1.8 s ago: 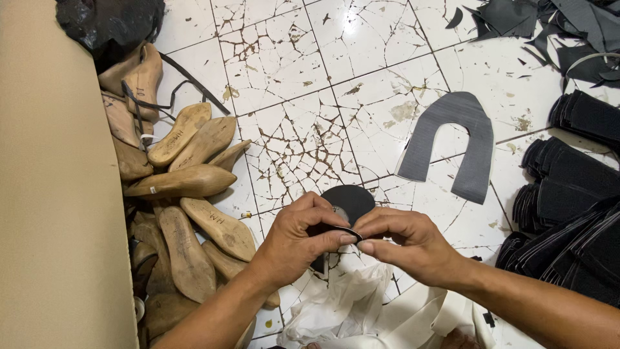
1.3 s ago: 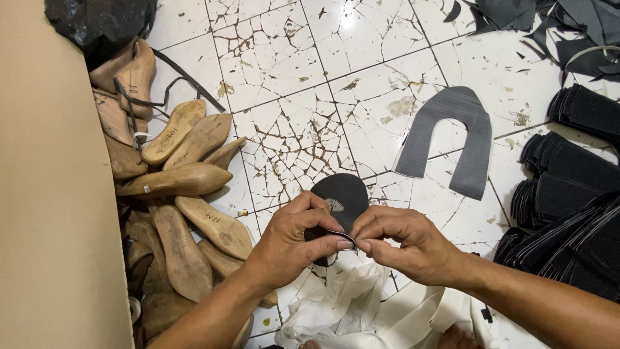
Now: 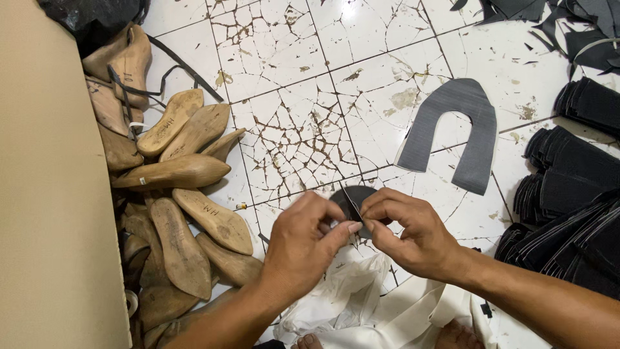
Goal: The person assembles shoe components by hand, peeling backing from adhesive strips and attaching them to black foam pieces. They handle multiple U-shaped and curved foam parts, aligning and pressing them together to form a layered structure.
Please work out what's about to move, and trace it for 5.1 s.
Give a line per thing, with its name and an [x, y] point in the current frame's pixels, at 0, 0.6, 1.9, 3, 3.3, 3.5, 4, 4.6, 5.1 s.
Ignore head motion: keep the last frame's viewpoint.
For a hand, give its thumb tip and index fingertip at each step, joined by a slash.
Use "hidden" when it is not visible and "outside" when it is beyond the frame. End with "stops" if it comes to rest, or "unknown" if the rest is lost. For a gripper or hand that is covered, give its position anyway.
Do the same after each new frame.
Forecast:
U-shaped shoe piece, white on one side and dark on the other: [349, 208] [349, 213] [348, 220] [349, 221] [348, 221] [348, 221] [348, 219] [356, 233] [349, 223]
dark grey U-shaped shoe piece: [355, 205] [355, 211] [355, 217] [355, 217] [353, 217] [354, 218] [352, 215] [365, 241] [354, 220]
left hand: [356, 229]/[340, 217] [349, 230]/[344, 230] [346, 239]/[348, 234] [351, 236]/[347, 235] stops
right hand: [371, 227]/[367, 224] [361, 230]/[361, 222] [362, 240]/[357, 238] [363, 237]/[359, 236] [361, 240]/[362, 238] [363, 240]/[363, 239] [361, 240]/[360, 232] [363, 239]/[364, 239] [362, 240]/[362, 238]

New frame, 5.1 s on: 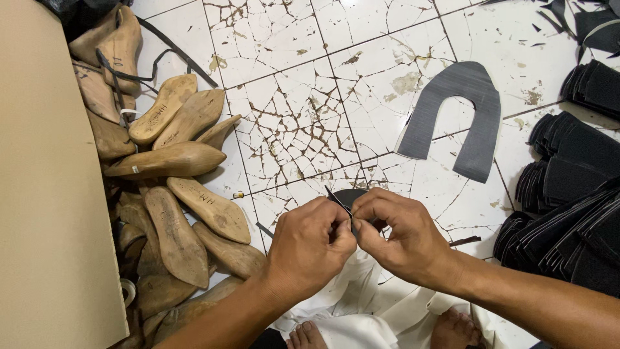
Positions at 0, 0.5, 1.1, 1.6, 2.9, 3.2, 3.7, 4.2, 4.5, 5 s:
U-shaped shoe piece, white on one side and dark on the other: [347, 211] [353, 225] [349, 209] [347, 209] [359, 225] [352, 211] [350, 206] [362, 225] [354, 209] [358, 213]
dark grey U-shaped shoe piece: [353, 208] [364, 233] [356, 211] [353, 206] [367, 232] [359, 213] [355, 204] [369, 232] [360, 211] [364, 217]
right hand: [361, 228]/[361, 226] [365, 226]/[365, 230] [361, 223]/[360, 227] [361, 224]/[361, 223] [365, 223]/[363, 223] [361, 220]/[358, 216] [362, 223]/[364, 220] [369, 215]/[365, 219] stops

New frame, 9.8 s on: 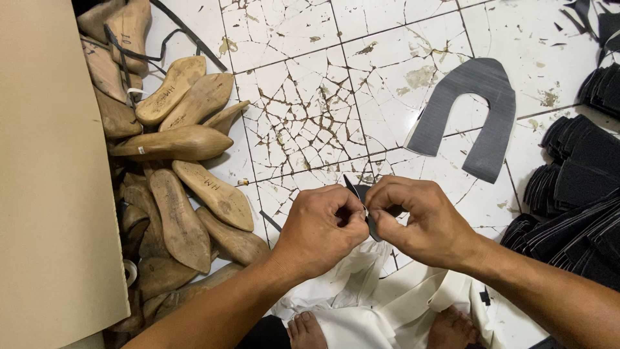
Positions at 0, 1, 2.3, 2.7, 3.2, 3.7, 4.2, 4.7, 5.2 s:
U-shaped shoe piece, white on one side and dark on the other: [363, 207] [361, 202] [360, 199] [351, 198] [345, 189] [309, 135] [341, 172] [356, 166] [327, 145]
dark grey U-shaped shoe piece: [369, 208] [366, 201] [381, 210] [376, 211] [385, 199] [410, 135] [395, 155] [420, 133] [372, 156]
left hand: [360, 219]/[358, 219] [361, 220]/[358, 220] [355, 202]/[351, 204] [353, 191]/[353, 196] [338, 176]/[337, 185] [249, 122]/[265, 128] [332, 156]/[381, 183] [336, 153]/[363, 177] [355, 169]/[365, 189]
right hand: [377, 219]/[374, 216] [373, 220]/[369, 218] [389, 203]/[383, 209] [385, 198]/[380, 205] [393, 177]/[395, 185] [460, 131]/[475, 146] [432, 138]/[436, 154] [495, 90]/[480, 104] [375, 192]/[377, 189]

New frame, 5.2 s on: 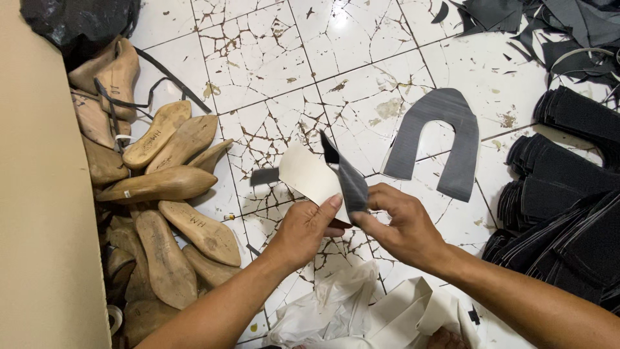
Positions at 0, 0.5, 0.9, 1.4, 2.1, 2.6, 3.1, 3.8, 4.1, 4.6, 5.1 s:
U-shaped shoe piece, white on one side and dark on the other: [308, 176] [326, 186] [327, 178] [329, 175] [358, 181] [316, 171] [291, 173] [253, 164] [218, 159] [256, 177] [261, 195]
dark grey U-shaped shoe piece: [351, 184] [369, 186] [374, 169] [383, 165] [392, 183] [373, 184] [387, 178] [432, 153] [374, 164] [331, 212] [341, 223]
left hand: [335, 198]/[348, 216] [356, 211]/[368, 226] [326, 185]/[346, 202] [323, 183]/[338, 193] [316, 182]/[337, 181] [295, 167]/[309, 188] [242, 165]/[261, 172] [168, 159]/[186, 159] [137, 161]/[150, 153] [211, 165]/[237, 156] [219, 171]/[245, 155]
right hand: [357, 219]/[359, 216] [381, 187]/[389, 193] [387, 185]/[381, 185] [386, 186]/[394, 196] [389, 187]/[385, 184] [393, 196]/[385, 191] [440, 180]/[448, 178] [512, 148]/[520, 149] [531, 135]/[538, 135] [349, 218]/[347, 166] [346, 224]/[348, 221]

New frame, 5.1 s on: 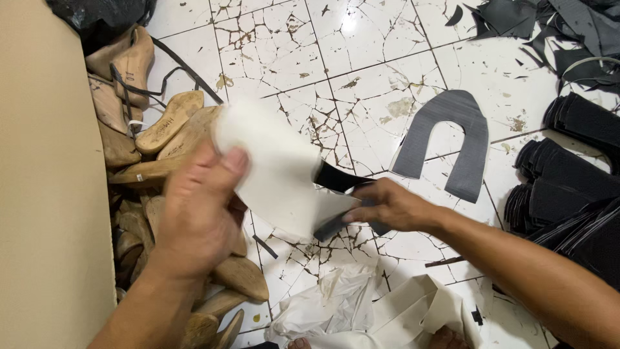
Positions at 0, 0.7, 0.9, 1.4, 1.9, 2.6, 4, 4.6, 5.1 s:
U-shaped shoe piece, white on one side and dark on the other: [276, 179] [305, 181] [346, 225] [351, 194] [326, 188] [369, 196] [370, 192] [422, 142] [439, 124]
dark grey U-shaped shoe piece: [347, 219] [409, 211] [375, 187] [381, 225] [385, 271] [376, 213] [373, 188] [425, 137] [442, 120]
left hand: [237, 152]/[262, 139] [291, 182]/[290, 149] [328, 229]/[345, 217] [346, 212]/[347, 218] [309, 180]/[313, 141] [355, 203]/[360, 214] [334, 188]/[350, 184] [334, 212]/[341, 201] [331, 220]/[337, 212]
right hand: [352, 220]/[354, 218] [473, 186]/[456, 179] [481, 139]/[474, 127] [422, 196]/[419, 163] [430, 338]/[417, 329] [390, 205]/[384, 203] [400, 205]/[388, 183] [454, 137]/[451, 131] [460, 117]/[479, 91]

